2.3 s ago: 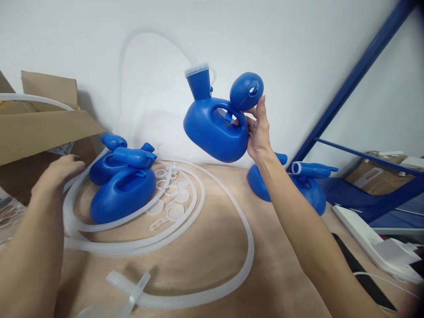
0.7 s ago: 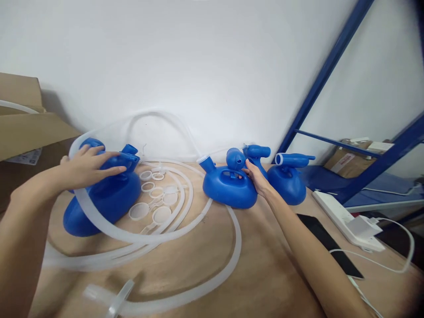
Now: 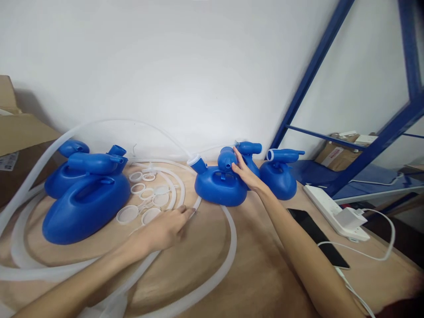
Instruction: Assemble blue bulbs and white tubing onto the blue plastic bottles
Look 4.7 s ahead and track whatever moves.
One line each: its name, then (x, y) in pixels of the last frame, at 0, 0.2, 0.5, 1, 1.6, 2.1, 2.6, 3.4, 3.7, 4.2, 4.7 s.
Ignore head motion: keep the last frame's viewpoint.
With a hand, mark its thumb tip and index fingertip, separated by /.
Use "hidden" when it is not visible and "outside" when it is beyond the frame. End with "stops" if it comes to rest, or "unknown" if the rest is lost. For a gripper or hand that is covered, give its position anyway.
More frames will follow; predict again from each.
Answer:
blue plastic bottle with bulb attached: (221, 185) (220, 186) (222, 187) (218, 189) (217, 192) (216, 192) (216, 192) (212, 196) (210, 197) (201, 205) (198, 207)
long white tube: (23, 190) (21, 188) (28, 181) (24, 188) (29, 210) (32, 212) (30, 214) (19, 222) (16, 229) (27, 236) (46, 236)
left hand: (178, 229)/(195, 211) (168, 225)/(191, 201) (170, 195)/(176, 172) (153, 190)/(164, 176) (153, 189)/(166, 174) (155, 186)/(167, 172) (154, 186)/(167, 174) (151, 182)/(163, 170) (150, 180)/(163, 167) (165, 185)/(162, 180) (176, 189)/(169, 191)
right hand: (228, 162)/(231, 146) (222, 166)/(233, 146) (215, 169)/(235, 146) (207, 178)/(229, 145) (207, 176)/(229, 145) (208, 176)/(227, 148) (207, 177)/(225, 149) (203, 178)/(224, 150) (200, 180)/(221, 151) (190, 188)/(208, 157) (189, 190)/(203, 158)

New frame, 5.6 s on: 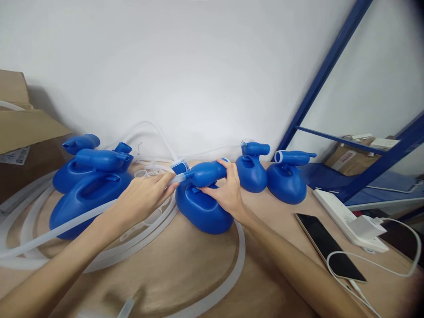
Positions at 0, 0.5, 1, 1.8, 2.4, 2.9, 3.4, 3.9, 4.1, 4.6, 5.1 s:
blue plastic bottle with bulb attached: (204, 207) (204, 207) (207, 206) (207, 204) (207, 205) (206, 203) (208, 200) stops
long white tube: (50, 235) (72, 227) (78, 200) (85, 170) (105, 168) (84, 142) (99, 135) stops
left hand: (176, 183)/(170, 182) (186, 176)/(178, 190) unknown
right hand: (198, 186)/(215, 160) (198, 188)/(213, 161) (201, 187)/(213, 164) (202, 186)/(215, 161) (201, 189)/(213, 162) (202, 184)/(217, 160) (204, 177)/(221, 157) stops

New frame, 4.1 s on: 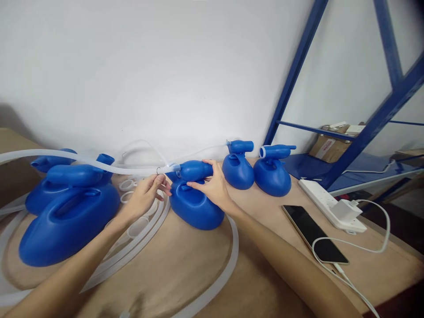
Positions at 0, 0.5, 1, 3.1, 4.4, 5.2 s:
white cap with strap: hidden hidden hidden (115, 227) hidden (219, 153)
left hand: (169, 172)/(169, 185) (185, 169)/(182, 186) (181, 178)/(168, 192) (122, 219)/(124, 212) unknown
right hand: (187, 183)/(201, 161) (189, 183)/(201, 162) (189, 183)/(202, 161) (195, 170)/(214, 149) (202, 161)/(207, 146) (214, 155)/(208, 143)

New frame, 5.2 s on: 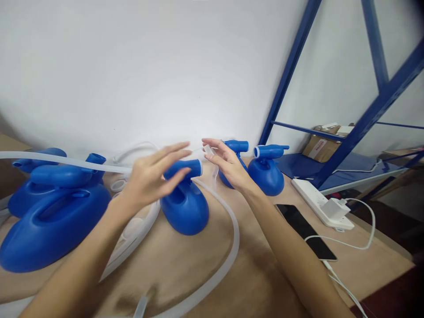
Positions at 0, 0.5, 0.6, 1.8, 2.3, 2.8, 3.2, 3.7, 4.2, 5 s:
white cap with strap: (209, 154) (200, 167) stops
left hand: (187, 169)/(190, 155) (184, 182)/(171, 165) stops
right hand: (206, 156)/(200, 143) (199, 160)/(195, 146) (198, 161)/(193, 148) (193, 180)/(187, 157) (196, 191)/(189, 174) (194, 186)/(194, 181) (194, 184)/(193, 181) (191, 179)/(192, 177) (191, 184)/(192, 181) (190, 182)/(194, 179)

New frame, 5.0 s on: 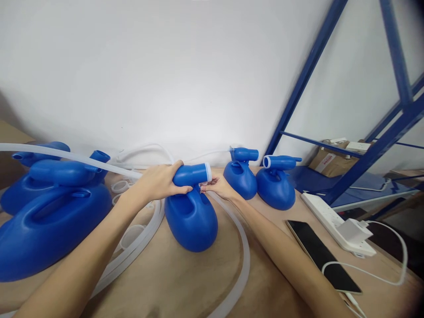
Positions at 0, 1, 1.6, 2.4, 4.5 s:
blue plastic bottle with bulb attached: (191, 216) (191, 215) (189, 215) (238, 157) hidden
long white tube: (46, 150) (46, 150) (46, 150) (12, 105) hidden
white cap with strap: (208, 172) (206, 170) (205, 170) (285, 122) hidden
blue bulb with clip: (43, 154) (43, 154) (43, 154) (43, 154) (86, 150)
left hand: (193, 186)/(181, 171) (193, 186)/(181, 171) (187, 186)/(182, 164) (144, 142)/(137, 105) (96, 148)/(83, 139)
right hand: (199, 189)/(202, 186) (198, 188)/(195, 188) (187, 209)/(187, 188) (254, 143)/(247, 148) unknown

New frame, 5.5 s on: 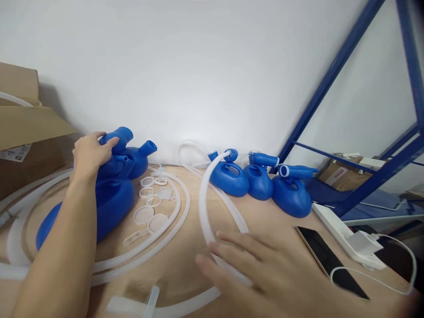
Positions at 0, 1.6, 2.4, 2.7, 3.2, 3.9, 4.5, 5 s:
long white tube: (213, 247) (311, 238) stops
blue bulb with clip: (116, 139) hidden (165, 148) (183, 166) (197, 180) (202, 182) stops
blue plastic bottle: (132, 163) (95, 171) (210, 183) (208, 196) (211, 206) (224, 216) (220, 212) (220, 211)
small white cap with ring: (161, 180) (161, 180) (161, 180) hidden hidden hidden (163, 182) (179, 177)
right hand: (226, 287)/(205, 258) (132, 160)/(139, 146) (190, 162)/(206, 151) (187, 185)/(203, 167) (196, 228)/(187, 200) (215, 217)/(206, 190) (209, 211)/(208, 186) (209, 211)/(207, 186)

